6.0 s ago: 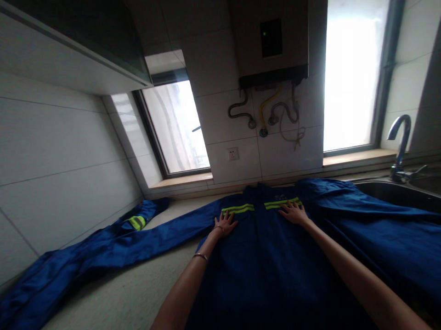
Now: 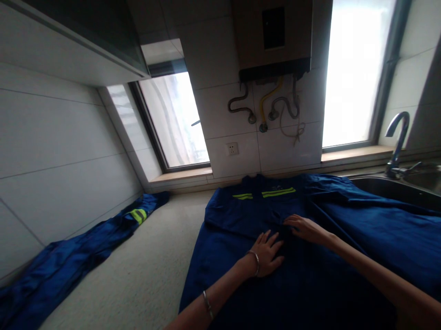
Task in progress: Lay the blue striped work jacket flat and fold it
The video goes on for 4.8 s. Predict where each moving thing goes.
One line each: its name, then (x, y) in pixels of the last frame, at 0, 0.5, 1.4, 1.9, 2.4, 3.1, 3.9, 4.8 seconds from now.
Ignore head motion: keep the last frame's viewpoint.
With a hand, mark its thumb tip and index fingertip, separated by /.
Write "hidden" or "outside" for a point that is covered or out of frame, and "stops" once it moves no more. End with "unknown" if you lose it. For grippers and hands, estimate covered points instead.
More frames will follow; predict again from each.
left hand: (285, 262)/(285, 243) (210, 222)/(208, 217) (210, 217)/(207, 213) (213, 218)/(216, 214) (203, 216)/(204, 217) (227, 211)/(229, 206) (311, 285)/(307, 253) (311, 286)/(309, 255)
right hand: (295, 231)/(282, 226) (295, 236)/(277, 232) (226, 125)/(223, 123) (249, 133)/(245, 132) (284, 165)/(275, 167) (322, 239)/(304, 231) (311, 241)/(301, 241) (314, 244)/(305, 242)

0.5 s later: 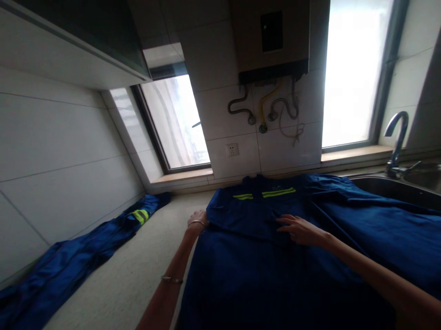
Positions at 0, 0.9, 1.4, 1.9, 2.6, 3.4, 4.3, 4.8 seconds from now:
left hand: (210, 222)/(209, 217) (211, 217)/(208, 213) (214, 218)/(217, 214) (204, 216)/(205, 217) (227, 211)/(229, 207) (309, 282)/(305, 251) stops
right hand: (295, 235)/(277, 231) (225, 127)/(222, 124) (248, 134)/(244, 133) (282, 165)/(274, 167) (321, 238)/(303, 230) (309, 240)/(300, 240) (312, 243)/(304, 241) (316, 250)/(304, 242)

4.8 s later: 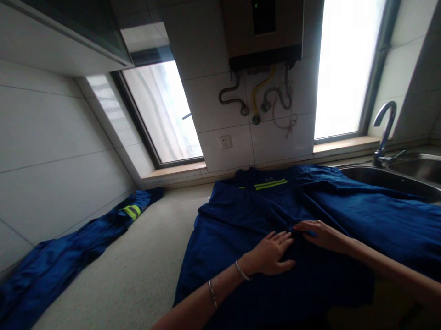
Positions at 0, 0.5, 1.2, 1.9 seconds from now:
left hand: (297, 268)/(297, 241) (296, 266)/(297, 240) (287, 225)/(289, 218) (272, 231)/(276, 226)

